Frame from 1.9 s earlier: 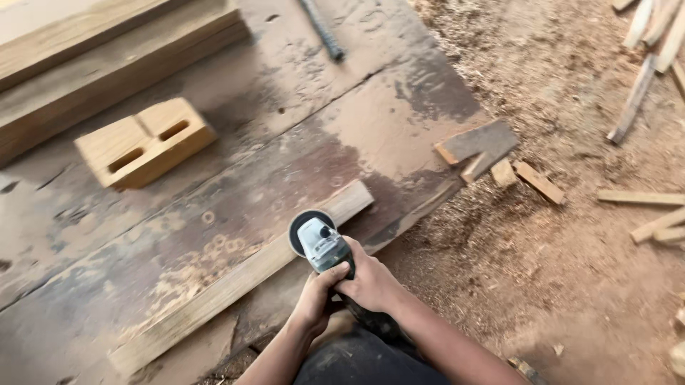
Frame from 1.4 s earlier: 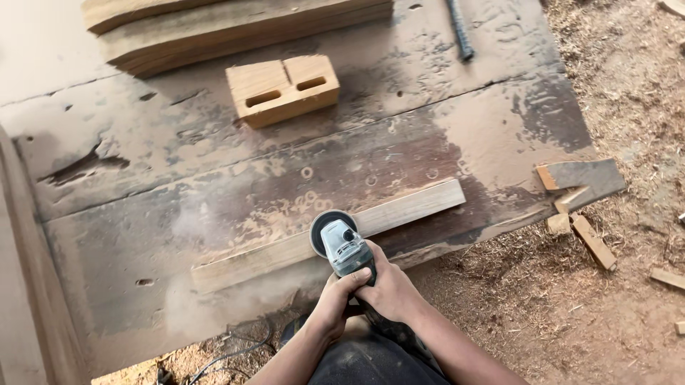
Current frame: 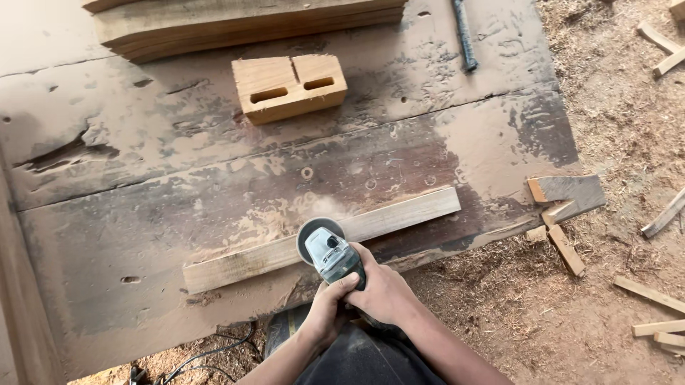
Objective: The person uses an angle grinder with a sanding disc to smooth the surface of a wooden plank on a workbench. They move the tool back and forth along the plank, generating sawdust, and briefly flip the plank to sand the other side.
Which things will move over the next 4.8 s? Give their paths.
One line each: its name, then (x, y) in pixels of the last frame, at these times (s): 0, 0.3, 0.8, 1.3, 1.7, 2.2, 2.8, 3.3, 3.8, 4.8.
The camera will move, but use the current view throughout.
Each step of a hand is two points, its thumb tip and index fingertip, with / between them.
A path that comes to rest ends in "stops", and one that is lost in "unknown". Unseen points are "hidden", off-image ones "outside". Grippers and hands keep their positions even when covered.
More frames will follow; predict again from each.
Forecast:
angle grinder with sanding disc: (342, 268) (365, 262) (401, 253) (433, 240) (451, 238) (480, 232) (460, 228) (461, 240) (441, 253) (307, 290)
left hand: (351, 277)/(357, 272) (375, 271)/(380, 267) (410, 259)/(410, 256) (443, 249)/(441, 250) (461, 245)/(455, 245) (489, 240)/(483, 243) (470, 239)/(459, 243) (475, 250)/(464, 250) (451, 264)/(441, 261) (316, 303)/(321, 280)
right hand: (347, 296)/(353, 241) (367, 289)/(375, 236) (403, 276)/(413, 226) (440, 262)/(444, 217) (457, 257)/(462, 214) (482, 252)/(490, 211) (467, 249)/(472, 211) (466, 261)/(474, 222) (444, 276)/(451, 230) (303, 322)/(312, 267)

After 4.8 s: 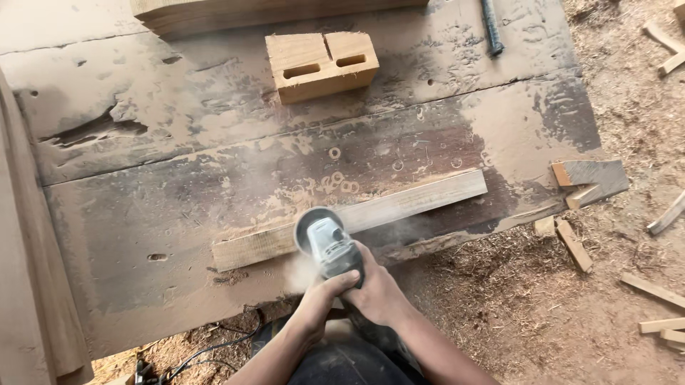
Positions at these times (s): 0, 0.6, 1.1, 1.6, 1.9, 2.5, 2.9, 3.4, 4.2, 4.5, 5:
angle grinder with sanding disc: (341, 262) (314, 269) (370, 251) (430, 239) (469, 228) (485, 223) (355, 256) (320, 266) (315, 251) (316, 244) (373, 241)
left hand: (352, 274)/(352, 255) (324, 282)/(330, 272) (381, 264)/(382, 258) (441, 250)/(442, 252) (482, 236)/(477, 240) (505, 233)/(494, 234) (371, 269)/(368, 255) (334, 278)/(338, 269) (327, 264)/(333, 255) (326, 259)/(332, 247) (385, 252)/(388, 244)
right hand: (340, 291)/(347, 240) (315, 295)/(320, 239) (377, 281)/(379, 226) (435, 265)/(441, 219) (473, 249)/(483, 205) (486, 241)/(486, 222) (360, 282)/(358, 236) (329, 295)/(329, 240) (322, 279)/(321, 229) (318, 273)/(320, 223) (376, 267)/(377, 219)

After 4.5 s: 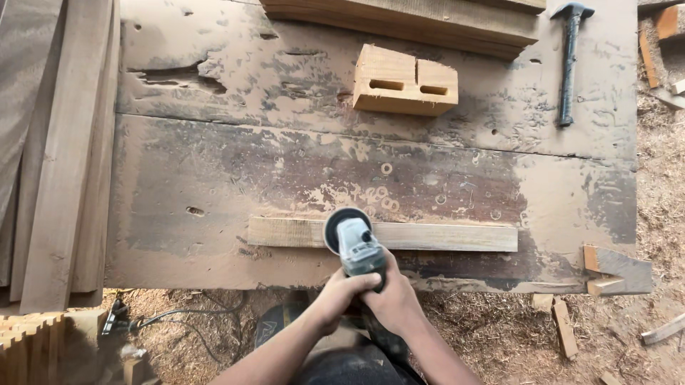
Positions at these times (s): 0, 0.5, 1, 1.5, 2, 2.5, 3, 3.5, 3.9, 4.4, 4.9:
angle grinder with sanding disc: (365, 263) (418, 279) (530, 295) (406, 275) (408, 274) (506, 283) (539, 284) (523, 289) (532, 287) (490, 280) (532, 290)
left hand: (372, 281)/(374, 270) (430, 294)/(428, 285) (549, 310)/(535, 306) (415, 289)/(411, 280) (412, 289)/(410, 284) (518, 298)/(505, 298) (549, 297)/(529, 297) (532, 305)/(515, 302) (536, 303)/(518, 303) (498, 298)/(478, 293) (535, 302)/(510, 301)
right hand: (363, 293)/(376, 244) (417, 305)/(428, 259) (521, 313)/(528, 298) (407, 301)/(416, 262) (412, 307)/(424, 262) (509, 307)/(520, 276) (541, 303)/(546, 280) (527, 311)/(532, 287) (535, 306)/(540, 287) (500, 311)/(502, 277) (537, 309)/(543, 290)

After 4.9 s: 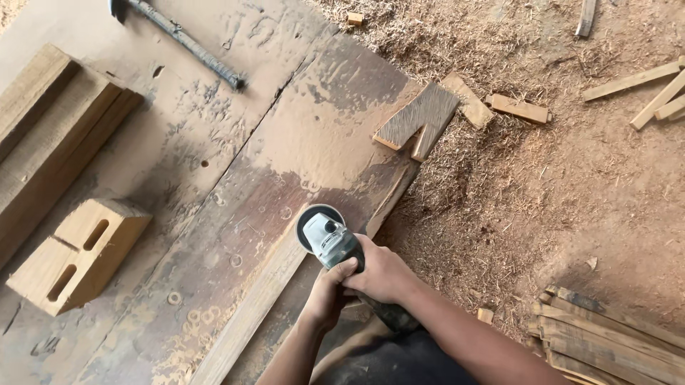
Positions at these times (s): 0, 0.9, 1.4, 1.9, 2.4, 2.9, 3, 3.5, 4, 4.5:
angle grinder with sanding disc: (344, 251) (313, 283) (288, 322) outside (318, 284) (354, 233) (338, 260) (331, 239) (343, 270) (338, 260)
left hand: (350, 264)/(358, 259) (325, 294)/(332, 282) (299, 330)/(309, 313) outside/(265, 369) (329, 294)/(340, 278) (363, 242)/(373, 239) (352, 267)/(360, 258) (345, 251)/(351, 247) (357, 279)/(355, 268) (354, 270)/(358, 262)
right hand: (343, 281)/(352, 236) (319, 315)/(320, 268) (291, 358)/(290, 306) outside/(243, 369) (327, 314)/(324, 261) (353, 258)/(357, 222) (348, 290)/(351, 237) (340, 262)/(334, 220) (355, 297)/(349, 247) (347, 286)/(341, 239)

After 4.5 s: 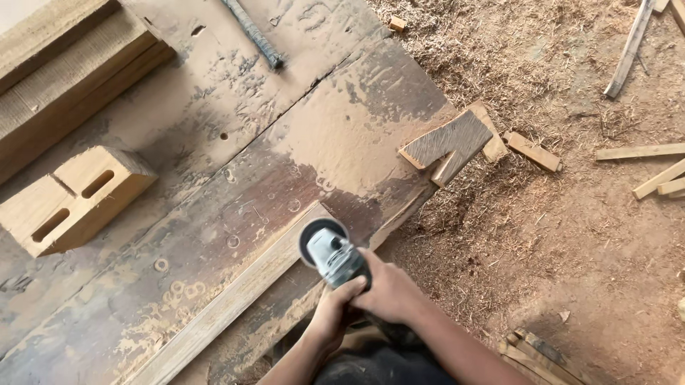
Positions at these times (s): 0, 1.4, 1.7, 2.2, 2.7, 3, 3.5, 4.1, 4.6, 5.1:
angle grinder with sanding disc: (346, 268) outside outside outside outside outside outside outside (275, 326) (194, 384)
left hand: (360, 283)/(361, 274) outside outside outside outside outside outside outside (277, 355)/(290, 320) outside/(203, 383)
right hand: (351, 299)/(355, 249) outside outside outside outside outside outside outside (302, 348)/(276, 289) outside/(197, 343)

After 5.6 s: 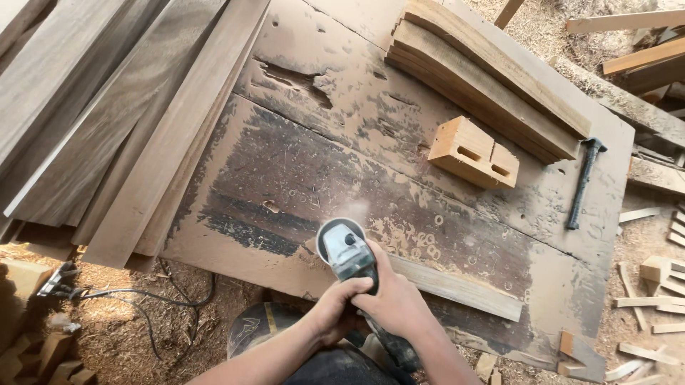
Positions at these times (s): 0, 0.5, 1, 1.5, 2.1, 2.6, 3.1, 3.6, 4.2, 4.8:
angle grinder with sanding disc: (356, 268) (360, 270) (398, 288) (441, 306) (497, 342) (417, 290) (373, 281) (393, 288) (371, 278) (404, 296)
left hand: (367, 281)/(380, 284) (367, 283)/(378, 281) (409, 307)/(413, 301) (452, 324)/(448, 318) (513, 362)/(499, 358) (428, 312)/(421, 302) (379, 294)/(388, 292) (401, 305)/(407, 301) (378, 292)/(386, 293) (414, 318)/(417, 304)
right hand: (358, 298)/(375, 235) (360, 300)/(374, 237) (402, 320)/(414, 261) (444, 335)/(456, 281) (488, 355)/(498, 340) (416, 318)/(431, 271) (379, 314)/(391, 251) (392, 320)/(412, 263) (375, 310)/(389, 249) (406, 329)/(421, 268)

